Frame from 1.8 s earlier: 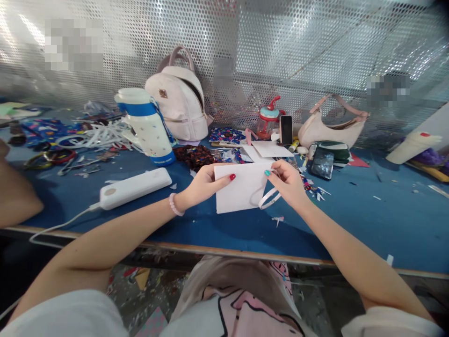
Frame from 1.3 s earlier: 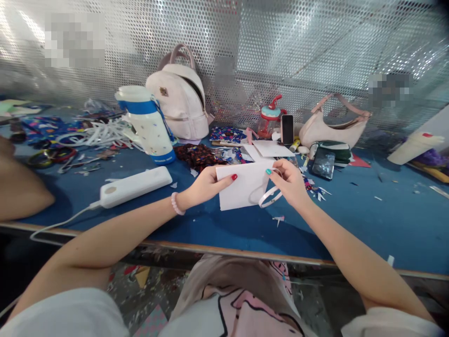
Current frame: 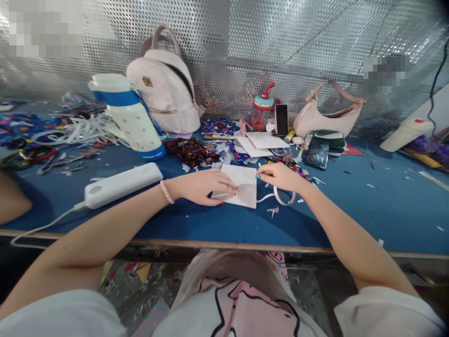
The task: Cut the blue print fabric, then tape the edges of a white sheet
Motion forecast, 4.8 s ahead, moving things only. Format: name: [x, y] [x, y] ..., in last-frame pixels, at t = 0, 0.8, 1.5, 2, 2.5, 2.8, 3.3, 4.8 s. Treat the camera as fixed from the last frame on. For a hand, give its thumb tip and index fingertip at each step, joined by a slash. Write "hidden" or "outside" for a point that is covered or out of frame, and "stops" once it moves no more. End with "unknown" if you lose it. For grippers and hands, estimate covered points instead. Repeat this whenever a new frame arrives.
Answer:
green utility knife: hidden [304, 185] [295, 188] [293, 187] [295, 188] [296, 188] [280, 159] [253, 194]
left hand: [224, 201]/[236, 198] [225, 200]/[232, 197] [227, 203]/[232, 196] [228, 200]/[228, 198] [230, 203]/[234, 194] [230, 203]/[237, 193] [230, 203]/[238, 193] [234, 204]/[247, 209]
right hand: [260, 177]/[258, 180] [283, 167]/[284, 167] [281, 175]/[293, 178] [281, 172]/[284, 174] [285, 172]/[285, 174] [286, 170]/[285, 173] [278, 159]/[275, 160] [255, 187]/[256, 197]

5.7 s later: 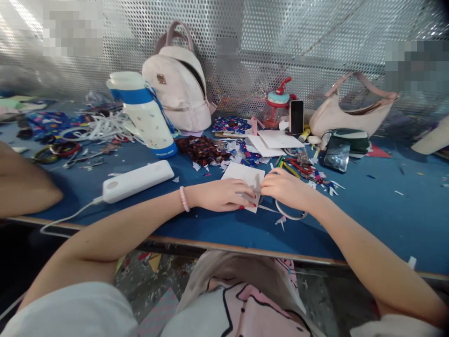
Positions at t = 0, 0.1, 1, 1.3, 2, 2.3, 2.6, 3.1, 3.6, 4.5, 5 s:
green utility knife: [262, 197] [262, 197] [265, 198] [267, 197] [266, 199] [259, 198] [260, 195] [258, 197] [255, 198] [275, 164] [291, 172]
left hand: [245, 207]/[256, 212] [245, 207]/[256, 212] [245, 207]/[257, 212] [244, 208]/[255, 213] [242, 208]/[253, 217] stops
right hand: [266, 189]/[265, 199] [266, 188]/[264, 198] [269, 191]/[268, 201] [269, 194]/[269, 202] [269, 201]/[267, 205] [260, 196]/[265, 202] [262, 196]/[266, 201] [260, 197]/[259, 200] [255, 195]/[255, 197] [252, 196]/[255, 194] [261, 189]/[261, 190]

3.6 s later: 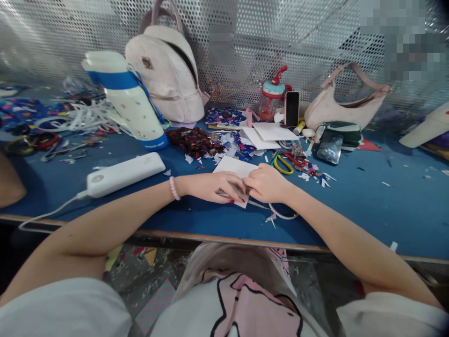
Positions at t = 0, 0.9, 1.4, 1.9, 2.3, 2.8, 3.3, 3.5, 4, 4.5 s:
white paper sheet: [234, 180] [232, 179] [234, 180] [236, 180] [236, 179] [234, 175] [231, 174] [231, 171] [237, 149] [233, 155]
thin white tape roll: [284, 206] [284, 206] [284, 206] [284, 206] [284, 206] [284, 206] [284, 206] [285, 204] [287, 189] [281, 185]
green utility knife: [249, 189] [269, 155] [285, 163] [275, 169] [267, 174] stops
left hand: [235, 201]/[245, 208] [234, 202]/[242, 209] [235, 202]/[244, 209] [234, 201]/[243, 208] [235, 199]/[240, 204] [234, 180]/[238, 184] [227, 158]/[231, 162] [224, 149]/[229, 156] [228, 154]/[227, 142] [221, 148]/[219, 147]
right hand: [249, 188]/[249, 189] [246, 188]/[250, 186] [255, 182]/[255, 182] [262, 172]/[261, 172] [246, 212]/[248, 198] [246, 199]/[245, 193] [246, 197]/[242, 193] [249, 189]/[241, 183] [269, 160]/[260, 155] [267, 161]/[266, 157]

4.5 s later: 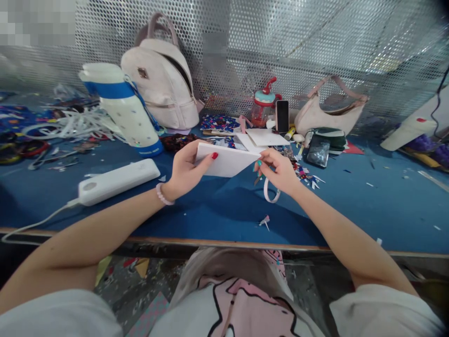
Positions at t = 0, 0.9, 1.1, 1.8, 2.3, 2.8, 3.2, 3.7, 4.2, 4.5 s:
white paper sheet: [227, 160] [226, 168] [227, 168] [227, 169] [231, 165] [236, 180] [226, 187] [227, 188] [217, 178] [214, 177]
thin white tape roll: [272, 188] [275, 193] [273, 192] [271, 190] [286, 192] [295, 203] [268, 223] stops
green utility knife: [258, 178] [258, 178] [258, 178] [258, 178] [258, 178] [258, 178] [258, 178] [260, 170] [254, 178] [245, 186]
left hand: [215, 153]/[213, 153] [216, 146]/[217, 145] [218, 147]/[218, 147] [219, 148]/[220, 150] [217, 159]/[219, 158] [218, 193]/[233, 194] [218, 204]/[235, 207] [219, 203]/[233, 203] [205, 183]/[219, 190] [201, 183]/[213, 186]
right hand: [259, 165]/[258, 162] [261, 165]/[258, 167] [260, 165]/[258, 169] [260, 167]/[257, 171] [265, 177]/[261, 172] [265, 198]/[263, 199] [260, 187]/[258, 193] [264, 176]/[259, 181] [252, 178]/[245, 177] [247, 185]/[244, 187]

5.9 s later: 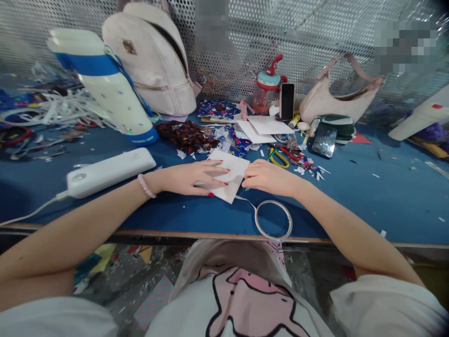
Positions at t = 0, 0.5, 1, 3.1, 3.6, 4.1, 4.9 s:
green utility knife: [246, 184] [241, 183] [239, 185] hidden hidden hidden [257, 172]
left hand: [211, 193]/[226, 188] [210, 189]/[224, 186] [210, 189]/[224, 186] [100, 185]/[79, 156] [106, 184]/[90, 167] [113, 176]/[98, 151] [227, 183]/[233, 177]
right hand: [244, 187]/[245, 189] [242, 182]/[240, 185] [241, 181]/[238, 184] [247, 177]/[244, 182] [248, 179]/[245, 183] [251, 172]/[249, 176] [259, 172]/[258, 170]

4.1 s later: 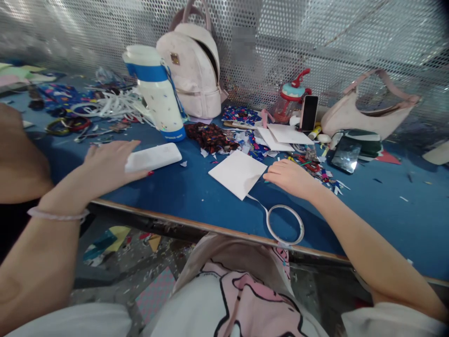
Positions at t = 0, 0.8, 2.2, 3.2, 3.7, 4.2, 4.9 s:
white paper sheet: [239, 174] [241, 174] [242, 175] [245, 166] [234, 145] [222, 197] [226, 200]
thin white tape roll: [285, 225] [285, 225] [285, 225] [285, 225] [290, 189] [310, 174] [310, 185]
green utility knife: hidden [272, 178] [268, 196] [280, 174] [306, 189] [306, 189] hidden
left hand: [148, 165]/[139, 142] [244, 184]/[249, 180] [240, 197]/[251, 190] [244, 178]/[248, 175] [207, 116]/[203, 137] [238, 167]/[226, 172] [231, 177]/[239, 171]
right hand: [267, 177]/[264, 181] [274, 179]/[273, 177] [273, 199]/[280, 202] [280, 178]/[281, 182] [284, 165]/[286, 169] [296, 150]/[303, 154] [286, 157]/[296, 163]

